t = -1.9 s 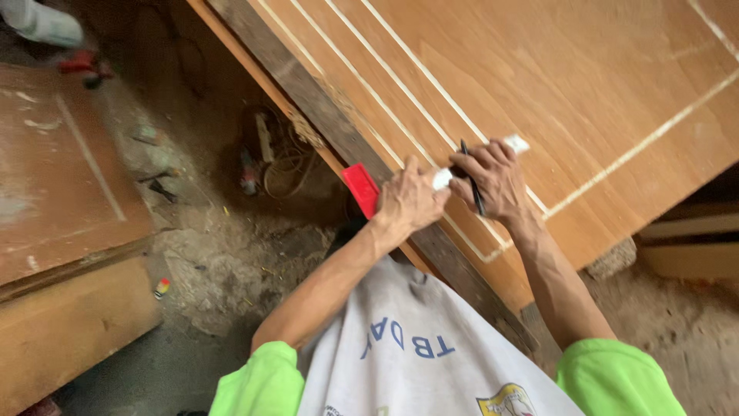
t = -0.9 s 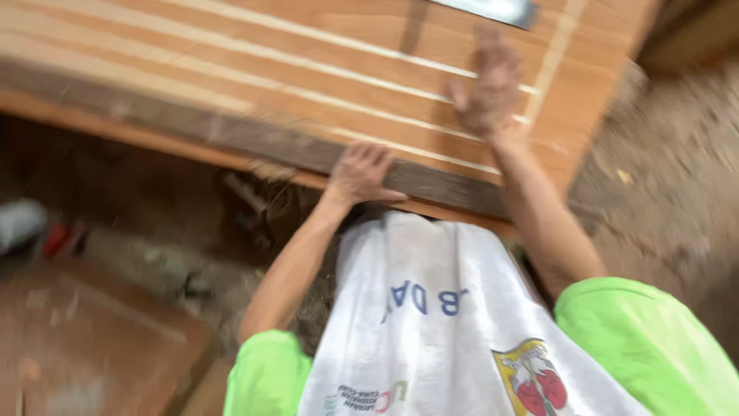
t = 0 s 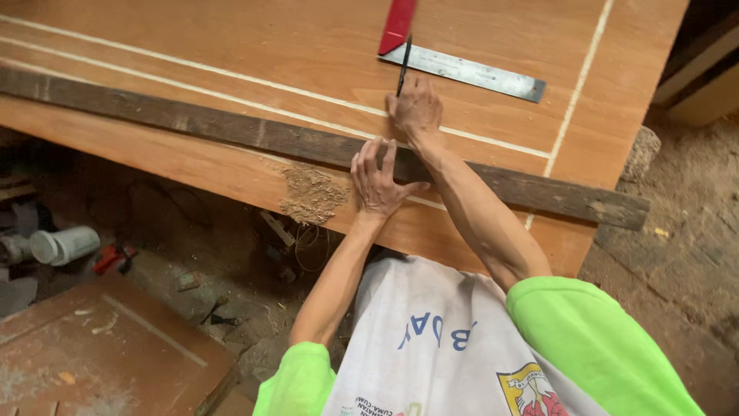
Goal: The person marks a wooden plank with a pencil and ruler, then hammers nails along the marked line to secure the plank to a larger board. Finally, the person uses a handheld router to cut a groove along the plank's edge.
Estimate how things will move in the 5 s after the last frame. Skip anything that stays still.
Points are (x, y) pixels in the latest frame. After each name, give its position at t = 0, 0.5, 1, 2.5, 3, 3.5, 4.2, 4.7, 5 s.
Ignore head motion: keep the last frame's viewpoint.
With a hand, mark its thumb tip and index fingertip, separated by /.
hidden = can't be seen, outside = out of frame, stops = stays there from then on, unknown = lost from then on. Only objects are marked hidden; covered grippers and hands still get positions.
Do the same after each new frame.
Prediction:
black pencil: (404, 66) (708, 180) (673, 167) (239, 264) (79, 275) (25, 181) (20, 174) stops
long dark wooden plank: (202, 122) (283, 117) (273, 118) (289, 53) (289, 53) (289, 53) outside outside outside
left hand: (425, 182)/(388, 142) (374, 117)/(307, 123) (364, 121)/(316, 116) (249, 244)/(265, 238) (138, 302)/(157, 284) (31, 218)/(47, 213) outside outside outside
right hand: (390, 94)/(406, 82) (690, 199)/(680, 201) (636, 176)/(633, 186) (277, 243)/(283, 235) (125, 254)/(131, 245) (75, 177)/(70, 165) outside outside outside

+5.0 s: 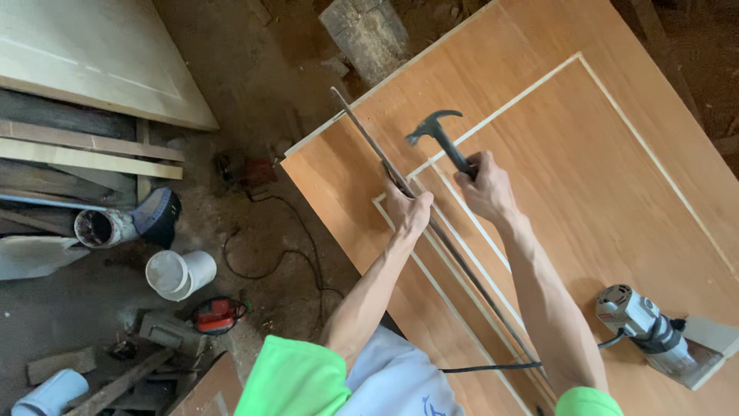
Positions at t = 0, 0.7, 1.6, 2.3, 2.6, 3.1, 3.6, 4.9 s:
long dark wooden plank: (479, 289) (459, 251) (557, 315) outside outside outside outside outside
claw hammer: (457, 159) (424, 129) (458, 166) outside outside outside outside outside
left hand: (426, 193)/(390, 164) (423, 194)/(421, 186) (425, 164)/(390, 153) (525, 312)/(523, 293) outside outside outside outside
right hand: (458, 174)/(469, 162) (412, 141)/(412, 114) (448, 175)/(457, 143) outside outside outside outside outside

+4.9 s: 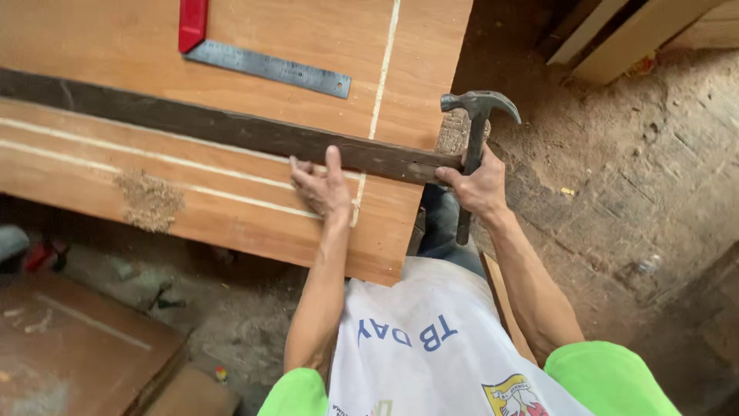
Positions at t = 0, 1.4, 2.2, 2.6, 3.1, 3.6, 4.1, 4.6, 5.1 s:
long dark wooden plank: (173, 114) (204, 136) (218, 140) (217, 132) (210, 133) (224, 130) (173, 139) (135, 101) (199, 126)
claw hammer: (472, 159) (466, 156) (422, 89) (426, 60) (432, 57) (440, 63) (421, 64) (409, 134) (457, 174)
left hand: (334, 148)/(290, 157) (349, 144)/(335, 144) (344, 145)/(301, 155) (323, 117)/(271, 138) (306, 125)/(270, 138) (307, 128)/(280, 133) (277, 130)/(249, 136) (296, 119)/(261, 121) (301, 120)/(273, 122)
right hand: (439, 171)/(461, 162) (458, 130)/(444, 115) (418, 96)/(403, 66) (447, 123)/(451, 108) (452, 129)/(451, 125) (460, 134)/(458, 125) (426, 84)/(427, 66) (418, 149)/(404, 121) (467, 190)/(451, 160)

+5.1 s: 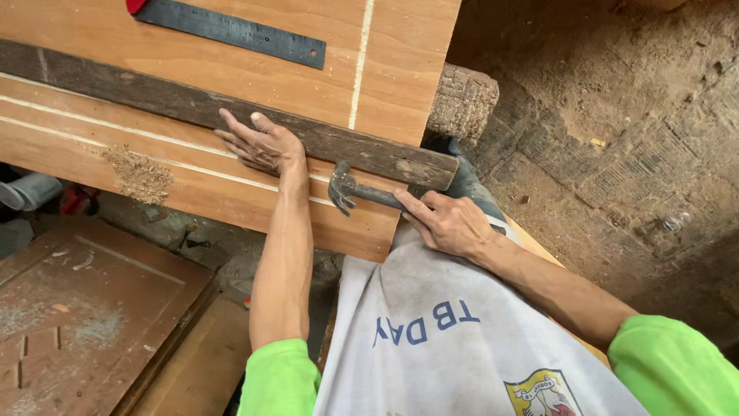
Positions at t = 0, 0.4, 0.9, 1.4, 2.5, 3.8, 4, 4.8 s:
long dark wooden plank: (144, 91) (73, 95) (95, 44) (95, 44) (95, 44) (126, 115) (123, 120) (115, 107)
claw hammer: (402, 203) (392, 187) (313, 194) (103, 265) outside outside outside outside
left hand: (252, 115)/(221, 112) (239, 120)/(205, 120) (231, 174)/(214, 161) (104, 289)/(103, 280) outside outside outside outside
right hand: (410, 219)/(397, 189) (399, 204)/(391, 174) (296, 202)/(298, 177) (102, 279)/(96, 252) outside outside outside outside

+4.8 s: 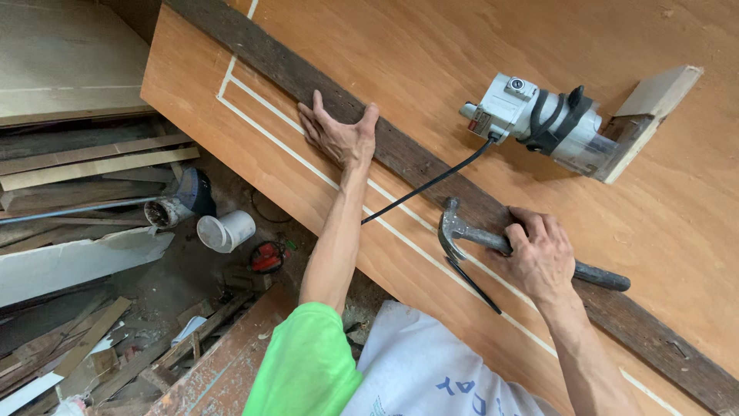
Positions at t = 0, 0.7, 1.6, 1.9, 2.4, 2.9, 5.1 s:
long dark wooden plank: (635, 324) (640, 331) (639, 334) (638, 336) (628, 333) (626, 334) (549, 301)
claw hammer: (522, 251) (536, 256) (538, 260) (536, 262) (531, 259) (523, 257) outside
left hand: (374, 106)/(315, 89) (382, 108)/(322, 92) (384, 115)/(327, 98) (384, 114)/(327, 97) (383, 111)/(325, 94) (370, 100)/(313, 88) (533, 179)/(532, 139)
right hand: (492, 251)/(509, 231) (503, 258)/(522, 237) (505, 262)/(525, 243) (502, 260)/(522, 244) (497, 259)/(517, 239) (495, 263)/(512, 234) outside

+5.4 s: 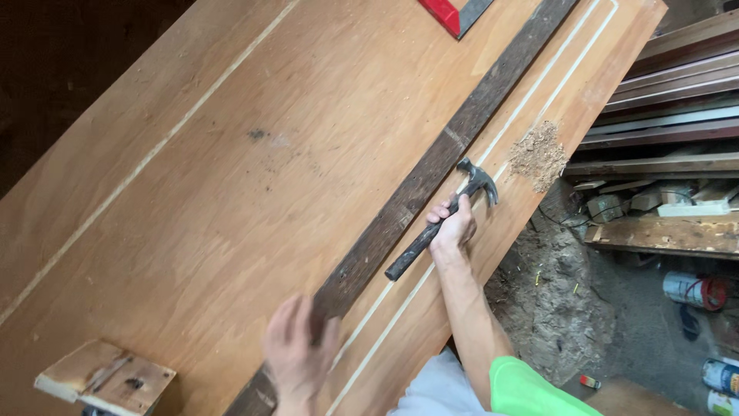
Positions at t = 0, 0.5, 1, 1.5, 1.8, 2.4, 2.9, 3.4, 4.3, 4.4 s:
long dark wooden plank: (398, 214) (425, 177) (426, 170) (427, 171) (430, 169) (432, 169) (435, 169) (430, 173) (247, 379) (254, 376)
claw hammer: (448, 216) (467, 197) (468, 192) (465, 194) (466, 193) (467, 193) (470, 195) (463, 197) outside outside
left hand: (331, 322)/(303, 301) (365, 285)/(338, 256) (366, 273)/(341, 245) (365, 272)/(340, 242) (364, 272)/(340, 242) (363, 276)/(342, 244) (366, 272)/(343, 241) (367, 278)/(344, 248) outside outside
right hand: (468, 194)/(455, 194) (485, 173)/(471, 172) (485, 171)/(471, 169) (486, 174)/(471, 171) (487, 173)/(472, 171) (489, 175)/(474, 172) (492, 174)/(479, 172) (484, 176)/(473, 175) outside outside

